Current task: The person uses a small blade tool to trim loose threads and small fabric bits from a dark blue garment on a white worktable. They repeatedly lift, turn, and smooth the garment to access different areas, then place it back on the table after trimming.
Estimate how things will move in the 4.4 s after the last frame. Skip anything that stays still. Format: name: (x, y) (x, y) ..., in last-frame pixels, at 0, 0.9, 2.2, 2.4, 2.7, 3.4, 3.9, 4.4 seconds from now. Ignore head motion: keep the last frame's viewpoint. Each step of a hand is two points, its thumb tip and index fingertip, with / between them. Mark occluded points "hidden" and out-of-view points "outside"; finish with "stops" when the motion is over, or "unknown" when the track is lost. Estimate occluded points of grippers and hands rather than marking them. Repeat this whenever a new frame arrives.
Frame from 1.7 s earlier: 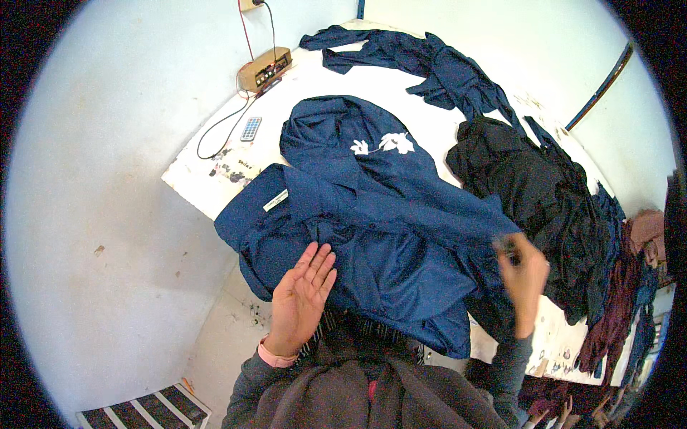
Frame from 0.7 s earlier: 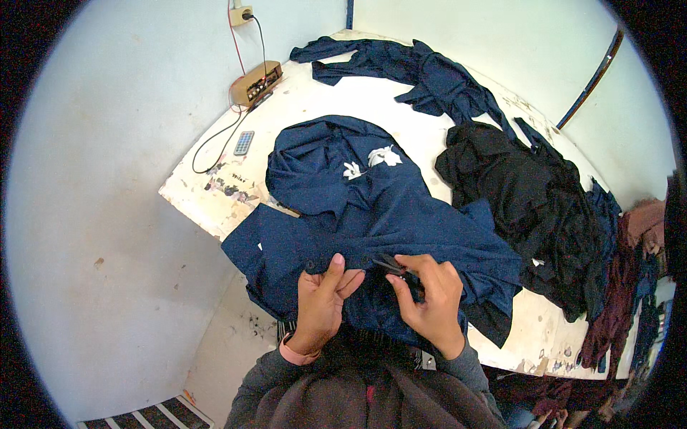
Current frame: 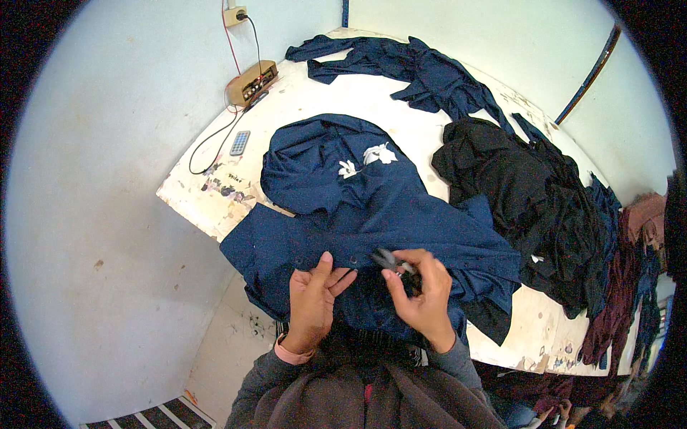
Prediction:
small black thread snips: (395, 265) (398, 280) (417, 261) (407, 268) (407, 264) (418, 272) (421, 296) (416, 280)
left hand: (323, 255)/(330, 264) (346, 250)/(342, 275) (264, 197)/(265, 212) (268, 193)/(264, 209) (260, 193)/(268, 198) (245, 172)/(252, 177) (374, 276)/(389, 277) (375, 259)/(381, 275)
right hand: (385, 269)/(395, 256) (399, 289)/(405, 274) (418, 267)/(423, 254) (410, 273)/(413, 259) (411, 271)/(414, 259) (423, 279)/(427, 266) (424, 294)/(424, 280) (419, 286)/(423, 271)

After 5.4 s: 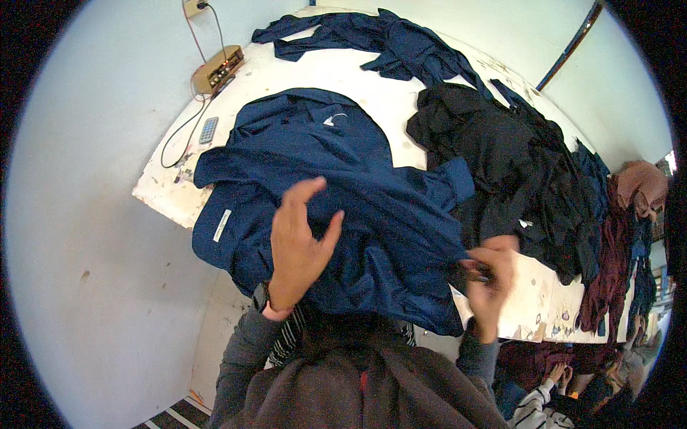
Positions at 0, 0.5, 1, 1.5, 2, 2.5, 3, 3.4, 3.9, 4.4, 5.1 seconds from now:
dark blue button shirt: (349, 209) (362, 221) (298, 217) (292, 214) (288, 212) (302, 214) (339, 244) (327, 248) (327, 248) (311, 241) (296, 248)
small black thread snips: (474, 270) (469, 240) (461, 203) (416, 210) (425, 217) (467, 184) (494, 162) (380, 209) (317, 206) (310, 264) (345, 244)
left hand: (337, 212)/(318, 178) (183, 205)/(199, 162) (398, 232)/(397, 190) (383, 207)/(385, 200) (380, 214)/(388, 196) (382, 254)/(377, 225) (251, 240)/(244, 227) (244, 209)/(240, 206) (151, 257)/(141, 251) (272, 277)/(264, 275) (219, 275)/(206, 264)
right hand: (468, 271)/(468, 254) (644, 241)/(645, 247) (420, 205)/(428, 199) (412, 221)/(423, 204) (423, 224)/(431, 216) (488, 177)/(488, 187) (477, 157)/(484, 145) (361, 216)/(365, 196) (305, 223)/(312, 198) (311, 274)/(316, 258) (341, 251)/(355, 240)

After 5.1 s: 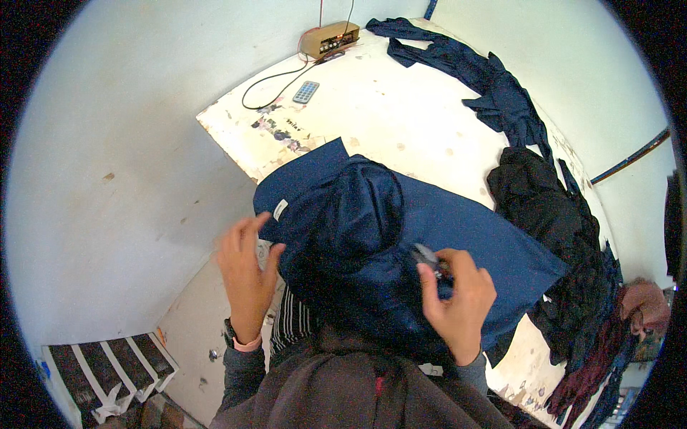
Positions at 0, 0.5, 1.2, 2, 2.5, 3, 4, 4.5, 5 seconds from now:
dark blue button shirt: (381, 247) (397, 257) (403, 254) (404, 252) (408, 253) (406, 261) (411, 223) (411, 256) (408, 243)
small black thread snips: (429, 261) (425, 265) (432, 237) (416, 210) (423, 210) (426, 211) (397, 264) (476, 236) (409, 287)
left hand: (280, 239)/(271, 223) (378, 244)/(373, 241) (304, 199)/(300, 185) (383, 211)/(382, 206) (392, 201)/(391, 200) (255, 203)/(252, 193) (369, 271)/(375, 257) (376, 285)/(375, 264) (350, 298)/(357, 291)
right hand: (424, 265)/(439, 260) (419, 269)/(432, 262) (429, 241)/(442, 238) (411, 215)/(426, 208) (408, 215)/(419, 208) (416, 229)/(418, 206) (398, 266)/(387, 254) (446, 226)/(445, 223) (420, 266)/(421, 271)

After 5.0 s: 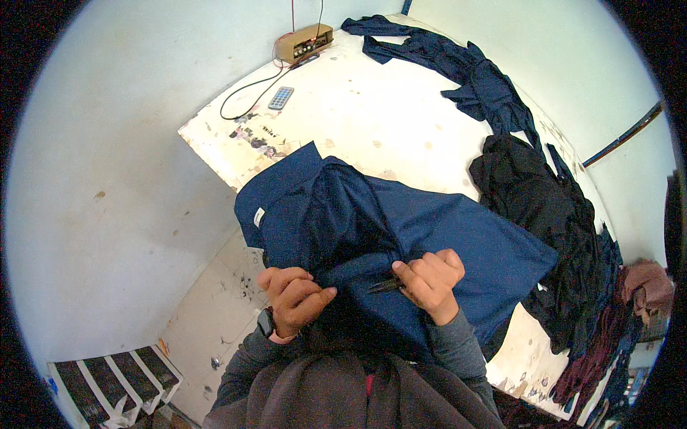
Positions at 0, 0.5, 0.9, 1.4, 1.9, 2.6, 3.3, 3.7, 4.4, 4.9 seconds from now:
dark blue button shirt: (381, 241) (387, 245) (389, 248) (448, 263) (431, 229) (425, 241) (412, 251) (442, 214) (481, 228) (458, 233)
small black thread snips: (386, 285) (380, 297) (388, 302) (635, 279) (588, 146) (487, 253) (458, 256) (433, 253) (434, 230) (400, 262)
left hand: (329, 299)/(334, 292) (368, 280)/(375, 277) (239, 236)/(231, 215) (314, 240)/(307, 207) (301, 161)/(306, 118) (337, 290)/(334, 281) (291, 303)/(288, 293) (336, 285)/(313, 260) (368, 286)/(381, 265) (361, 275)/(386, 235)
right hand: (397, 264)/(397, 269) (394, 275)/(395, 277) (403, 281)/(401, 282) (636, 255)/(644, 257) (583, 145)/(586, 144) (485, 254)/(484, 235) (463, 270)/(459, 251) (390, 261)/(397, 257) (402, 233)/(412, 233) (383, 263)/(398, 260)

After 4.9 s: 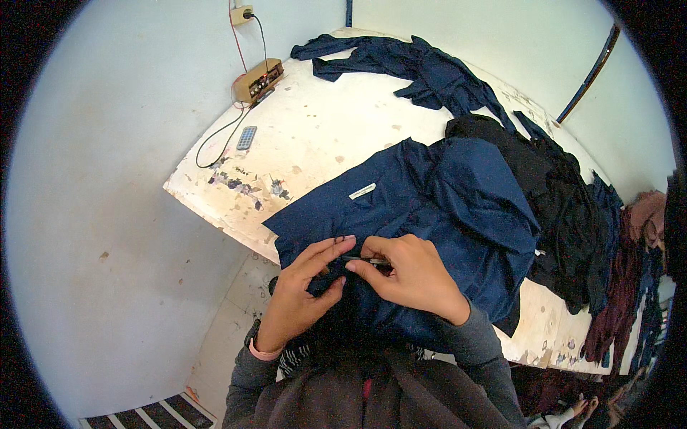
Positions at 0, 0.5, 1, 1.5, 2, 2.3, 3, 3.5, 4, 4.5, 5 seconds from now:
dark blue button shirt: (419, 220) (416, 223) (413, 227) (414, 214) (409, 232) (411, 225) (406, 235) (405, 235) (403, 238) (403, 240) (399, 243)
small black thread snips: (371, 261) (369, 259) (359, 260) (391, 253) (383, 275) (388, 261) (416, 308) (378, 275) (384, 303) (394, 310) (413, 317)
left hand: (340, 280)/(351, 238) (309, 287)/(303, 247) (339, 304)/(318, 288) (340, 276)/(319, 268) (337, 276)/(318, 266) (336, 275)/(321, 258) (344, 274)/(334, 240) (346, 277)/(335, 242) (331, 305)/(321, 307) (341, 320)/(345, 315) (291, 259)/(274, 247)
right hand: (355, 265)/(371, 259) (351, 271)/(366, 270) (341, 269)/(359, 276) (373, 259)/(384, 249) (376, 281)/(385, 273) (375, 267)/(385, 262) (386, 303)/(383, 282) (378, 284)/(377, 265) (393, 278)/(391, 279) (399, 285)/(398, 285) (424, 316)/(417, 305)

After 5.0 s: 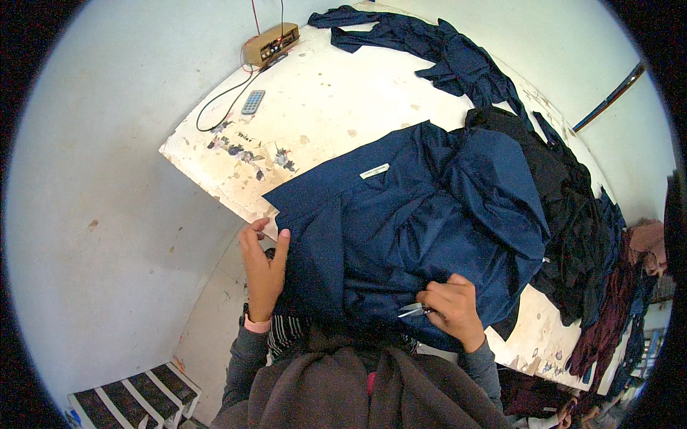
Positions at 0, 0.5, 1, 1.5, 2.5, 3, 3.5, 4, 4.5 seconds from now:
dark blue button shirt: (408, 231) (415, 230) (408, 232) (411, 226) (398, 241) (402, 235) (399, 209) (423, 239) (410, 246)
small black thread snips: (414, 310) (408, 318) (400, 325) (397, 322) (365, 190) (335, 149) (574, 134) (467, 281) (536, 244)
left hand: (290, 236)/(272, 222) (393, 289)/(392, 279) (282, 205)/(282, 193) (313, 173)/(308, 176) (277, 232)/(272, 229) (289, 222)/(292, 212) (154, 186)/(155, 179) (166, 227)/(171, 232) (180, 228)/(172, 222)
right hand: (425, 310)/(420, 299) (418, 311)/(418, 308) (411, 323)/(405, 314) (406, 326)/(399, 314) (343, 194)/(356, 194) (318, 175)/(304, 153) (566, 111)/(574, 109) (483, 262)/(484, 264) (530, 235)/(536, 224)

